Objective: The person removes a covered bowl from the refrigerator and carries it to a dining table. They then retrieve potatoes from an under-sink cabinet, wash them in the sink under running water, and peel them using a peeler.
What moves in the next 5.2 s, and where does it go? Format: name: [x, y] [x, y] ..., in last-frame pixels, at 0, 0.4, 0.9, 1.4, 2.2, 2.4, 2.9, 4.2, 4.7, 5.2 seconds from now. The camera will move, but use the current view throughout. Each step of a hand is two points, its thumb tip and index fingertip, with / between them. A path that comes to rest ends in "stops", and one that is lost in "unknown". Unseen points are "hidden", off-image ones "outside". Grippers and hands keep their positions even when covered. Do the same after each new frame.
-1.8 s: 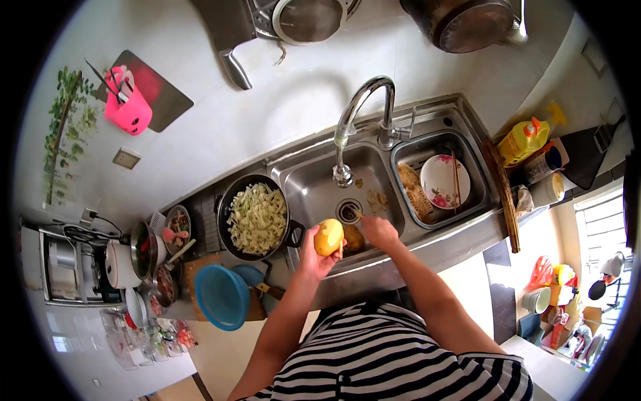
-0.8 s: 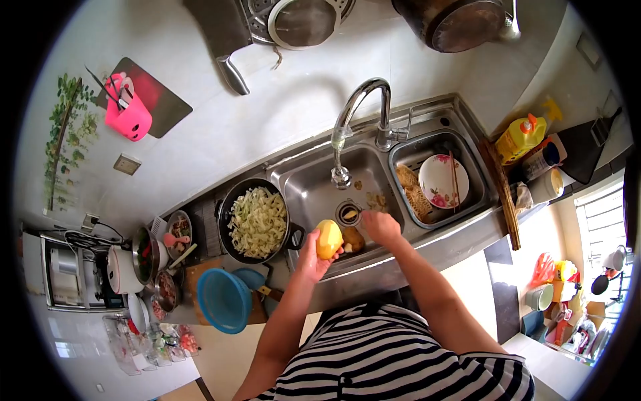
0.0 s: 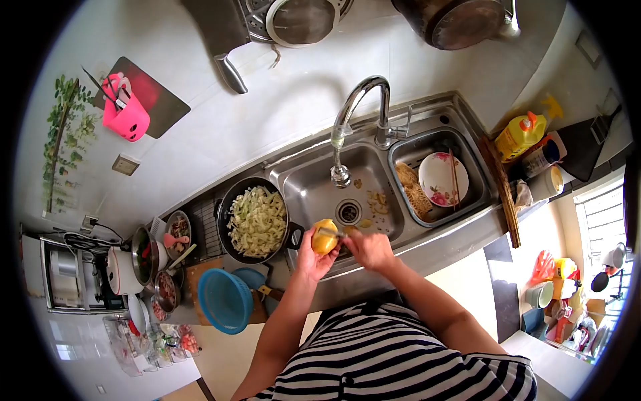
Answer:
metal vegetable peeler: [333, 234] [346, 229] [353, 214] [328, 228] [329, 239] [350, 215] [343, 227] [334, 224] [336, 239] [333, 233]
left hand: [312, 227]/[330, 230] [305, 226]/[325, 227] [314, 229]/[329, 232] [308, 225]/[324, 227] [305, 230]/[324, 229] [314, 230]/[335, 232] [308, 226]/[328, 231] [347, 257]/[343, 231] [341, 249]/[338, 235] [333, 245]/[327, 229]
right hand: [350, 238]/[357, 238] [350, 234]/[359, 238] [356, 227]/[361, 230] [340, 236]/[348, 237] [344, 241]/[351, 242] [356, 225]/[359, 227] [349, 232]/[355, 233] [343, 237]/[342, 230] [349, 249]/[361, 248] [349, 242]/[354, 243]

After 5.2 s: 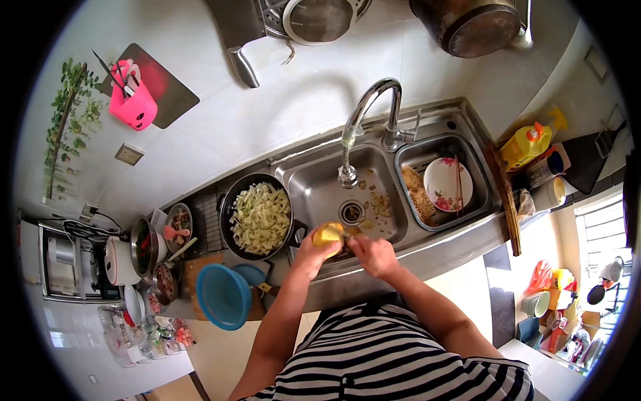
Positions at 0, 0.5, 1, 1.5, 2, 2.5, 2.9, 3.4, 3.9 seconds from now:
metal vegetable peeler: [339, 233] [348, 227] [357, 218] [341, 219] [340, 231] [339, 232] [331, 236] [330, 238] [355, 216]
left hand: [338, 245]/[332, 228] [329, 242]/[335, 233] [318, 237]/[329, 232] [312, 230]/[337, 232] [335, 246]/[334, 233] [325, 239]/[329, 232] [315, 234]/[330, 228] [309, 230]/[327, 228] [310, 228]/[327, 225]
right hand: [354, 243]/[358, 244] [353, 234]/[359, 238] [361, 230]/[364, 231] [346, 230]/[347, 226] [352, 243]/[353, 239] [353, 241]/[356, 240] [348, 250]/[352, 249] [346, 248]/[352, 251] [364, 224]/[365, 229]

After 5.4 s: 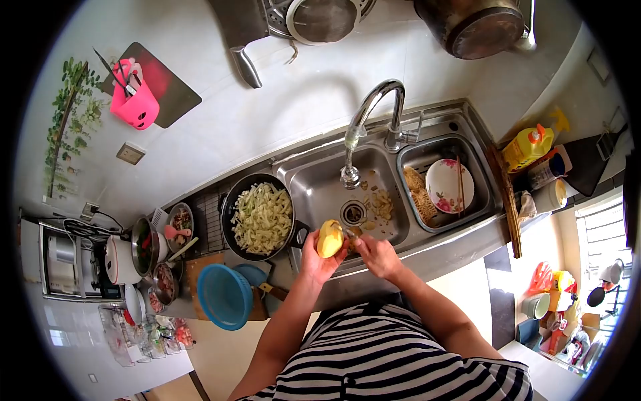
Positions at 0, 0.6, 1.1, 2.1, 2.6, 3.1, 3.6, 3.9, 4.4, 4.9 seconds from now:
yellow potato: [330, 239] [331, 240] [334, 241] [332, 240] [327, 243] [325, 241] [325, 247] [320, 249] [355, 235] [353, 241]
metal vegetable peeler: [345, 232] [348, 231] [348, 224] [348, 229] [359, 221] [371, 231] [369, 224] [360, 236] [371, 224] [369, 226]
left hand: [319, 227]/[337, 227] [319, 227]/[337, 230] [331, 240]/[339, 233] [345, 252]/[329, 231] [333, 250]/[322, 230] [338, 246]/[322, 233] [335, 255]/[317, 240] [327, 241]/[322, 240] [326, 247]/[320, 228] [341, 246]/[336, 234]
right hand: [358, 241]/[363, 246] [360, 232]/[363, 237] [360, 235]/[366, 239] [362, 237]/[367, 239] [366, 232]/[372, 236] [378, 238]/[382, 243] [377, 237]/[379, 236] [362, 246]/[361, 254] [358, 234]/[357, 231] [355, 245]/[358, 228]

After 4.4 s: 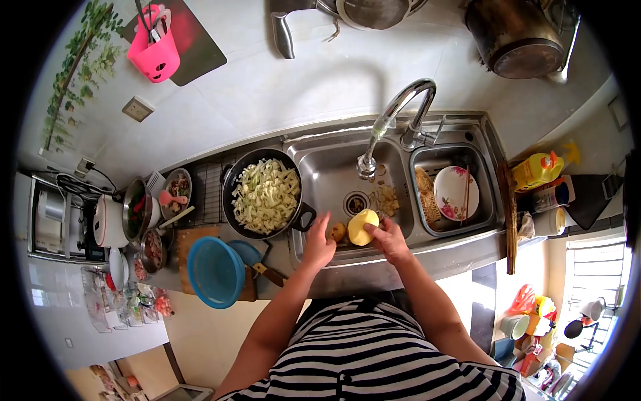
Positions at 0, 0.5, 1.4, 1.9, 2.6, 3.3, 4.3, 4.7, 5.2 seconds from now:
yellow potato: [363, 227] [361, 232] [282, 263] stops
large brown-skinned potato: [355, 231] [355, 231] [355, 231] [353, 232] [353, 236] [344, 232] [338, 230] stops
metal vegetable peeler: [381, 218] [380, 219] [364, 211] [351, 219] [359, 218] [371, 224] [365, 223] [356, 221] [360, 214]
left hand: [329, 234]/[327, 214] [346, 236]/[342, 223] [295, 263]/[277, 255] [287, 267]/[269, 257] [342, 235]/[336, 231] [334, 221]/[348, 223] [326, 217]/[345, 219] [322, 219]/[343, 221] [320, 220]/[338, 223]
right hand: [368, 225]/[365, 222] [365, 236]/[367, 220] [363, 222]/[365, 223] [348, 237]/[359, 218] [348, 239]/[367, 221] [376, 238]/[380, 233] [366, 234]/[366, 233] [365, 229]/[366, 230] [365, 225]/[369, 227]

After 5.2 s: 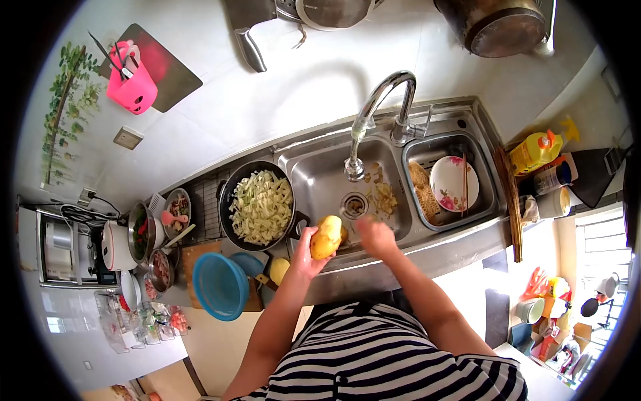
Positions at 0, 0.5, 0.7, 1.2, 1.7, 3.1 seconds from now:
metal vegetable peeler: [355, 217] [340, 223] [354, 217] [351, 223] [335, 232] [363, 208]
right hand: [360, 227]/[364, 228] [350, 230]/[353, 229] [358, 229]/[358, 228] [361, 234]/[360, 235] [353, 239]/[353, 238] [367, 215]/[371, 216]

